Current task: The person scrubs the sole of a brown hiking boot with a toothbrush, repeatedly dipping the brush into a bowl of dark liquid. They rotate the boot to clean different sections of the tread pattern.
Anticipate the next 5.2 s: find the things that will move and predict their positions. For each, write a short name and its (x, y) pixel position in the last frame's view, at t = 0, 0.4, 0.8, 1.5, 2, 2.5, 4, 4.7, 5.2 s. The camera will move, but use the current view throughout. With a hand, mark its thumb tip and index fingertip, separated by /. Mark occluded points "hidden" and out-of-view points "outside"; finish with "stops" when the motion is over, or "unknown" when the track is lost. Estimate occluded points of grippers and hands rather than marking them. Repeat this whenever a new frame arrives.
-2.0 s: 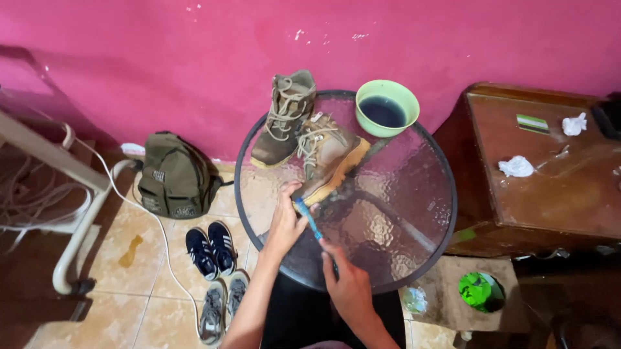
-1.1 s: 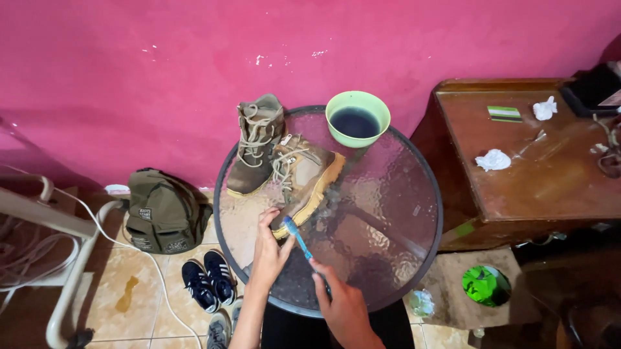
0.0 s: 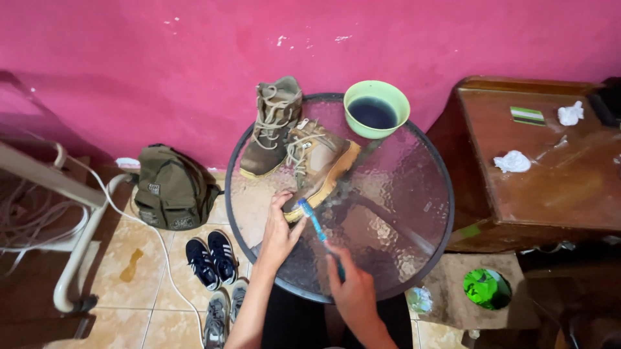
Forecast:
blue toothbrush: (319, 232) (343, 200) (360, 172) (364, 172) (319, 231) (330, 224) (348, 186) (326, 227) (353, 180)
right hand: (329, 262)/(326, 246) (353, 226)/(349, 211) (359, 193)/(366, 182) (366, 192)/(373, 183) (328, 264)/(327, 247) (339, 253)/(338, 240) (350, 213)/(360, 201) (335, 253)/(333, 238) (352, 200)/(354, 194)

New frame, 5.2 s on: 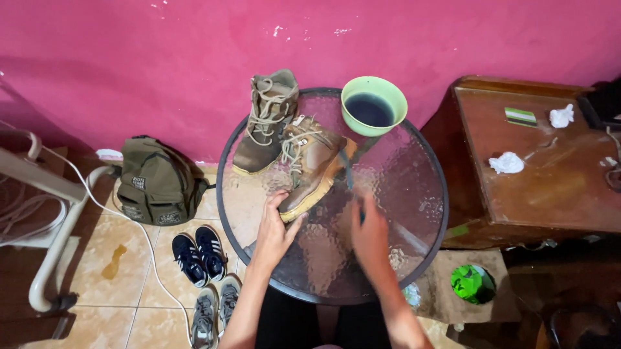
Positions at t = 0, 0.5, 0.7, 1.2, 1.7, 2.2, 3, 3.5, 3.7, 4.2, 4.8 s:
blue toothbrush: (350, 179) (348, 200) (363, 166) (303, 240) (361, 164) (303, 241) (320, 229) (361, 165) (359, 167) (332, 213) (331, 211)
right hand: (349, 200)/(351, 193) (348, 225)/(350, 215) (363, 182)/(365, 175) (315, 273)/(311, 257) (365, 182)/(365, 176) (316, 276)/(313, 262) (325, 262)/(324, 251) (361, 184)/(363, 176) (354, 186)/(360, 178) (340, 245)/(340, 234) (333, 244)/(334, 228)

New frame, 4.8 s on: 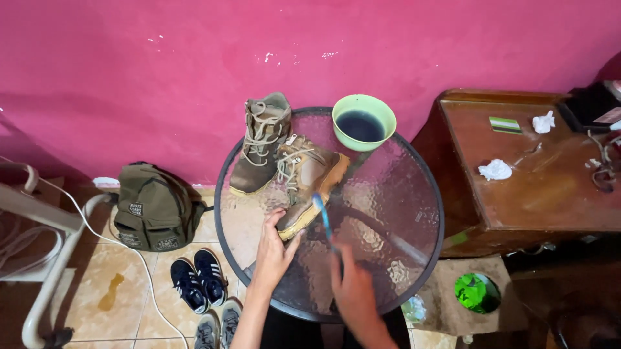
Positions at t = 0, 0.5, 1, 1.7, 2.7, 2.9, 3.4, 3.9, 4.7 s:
blue toothbrush: (327, 227) (349, 178) (314, 253) (345, 198) (310, 254) (324, 243) (353, 180) (316, 243) (327, 237)
right hand: (331, 260)/(331, 244) (351, 195)/(355, 194) (324, 288)/(321, 269) (343, 217)/(348, 209) (321, 283)/(317, 267) (333, 270)/(329, 257) (351, 196)/(357, 185) (324, 272)/(321, 260) (332, 264)/(330, 246)

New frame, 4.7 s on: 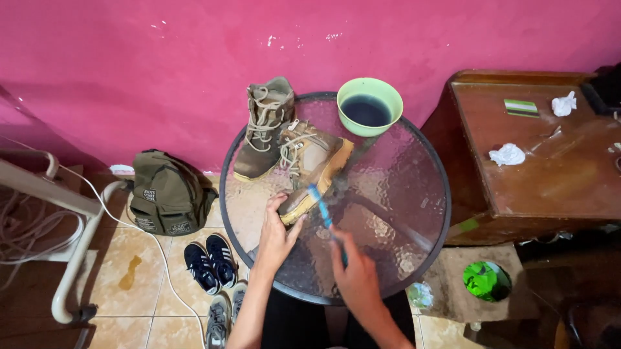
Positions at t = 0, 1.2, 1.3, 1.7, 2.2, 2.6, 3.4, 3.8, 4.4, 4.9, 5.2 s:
blue toothbrush: (328, 221) (316, 232) (311, 236) (317, 233) (357, 157) (333, 213) (349, 181) (318, 227) (342, 191) (353, 171) (313, 233)
right hand: (332, 247)/(330, 230) (325, 264)/(323, 247) (320, 266)/(317, 249) (330, 263)/(327, 246) (359, 168)/(363, 157) (333, 245)/(331, 230) (350, 202)/(359, 197) (328, 257)/(326, 242) (347, 216)/(346, 202) (350, 193)/(356, 180) (321, 265)/(319, 253)

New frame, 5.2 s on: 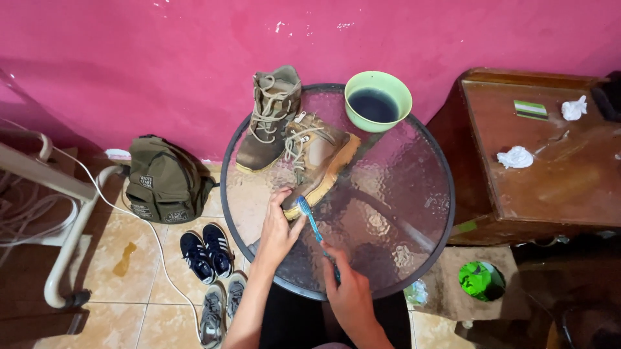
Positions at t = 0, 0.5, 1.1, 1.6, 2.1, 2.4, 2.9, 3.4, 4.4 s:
brown hiking boot with tan sole: (318, 163) (318, 166) (316, 166) (317, 165) (316, 161) (315, 163) (316, 163) (318, 183) (314, 181)
blue toothbrush: (315, 231) (363, 154) (361, 160) (358, 170) (320, 224) (322, 226) (340, 213) (397, 132) (391, 119)
left hand: (306, 216)/(290, 193) (307, 215)/(289, 194) (309, 215)/(289, 195) (308, 215)/(289, 194) (307, 214)/(288, 193) (306, 214)/(289, 194) (306, 213)/(289, 193) (283, 209)/(275, 189) (260, 207)/(258, 193)
right hand: (322, 263)/(320, 251) (361, 167)/(366, 156) (362, 175)/(366, 164) (360, 191)/(359, 175) (329, 257)/(326, 239) (333, 257)/(328, 240) (349, 241)/(346, 227) (404, 153)/(407, 138) (396, 120)/(392, 117)

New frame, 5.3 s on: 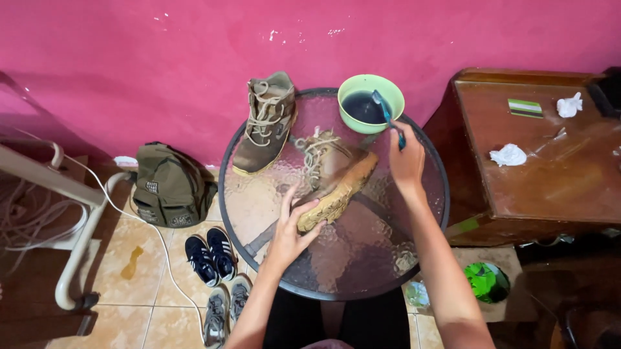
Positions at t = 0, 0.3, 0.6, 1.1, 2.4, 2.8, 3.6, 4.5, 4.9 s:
brown hiking boot with tan sole: (335, 181) (324, 176) (314, 170) (310, 169) (318, 175) stops
blue toothbrush: (388, 116) (384, 125) (380, 128) (358, 191) (322, 205) (332, 210) (321, 224) (325, 220) (326, 218)
left hand: (324, 223)/(317, 198) (306, 208)/(287, 183) (310, 213)/(275, 178) (307, 211)/(262, 178) (315, 218)/(277, 185) stops
right hand: (394, 130)/(391, 119) (389, 138)/(387, 127) (386, 143)/(384, 131) (366, 220)/(369, 203) (341, 225)/(332, 212) (354, 228)/(344, 216) (337, 244)/(329, 232) (338, 251)/(334, 232) (341, 245)/(335, 228)

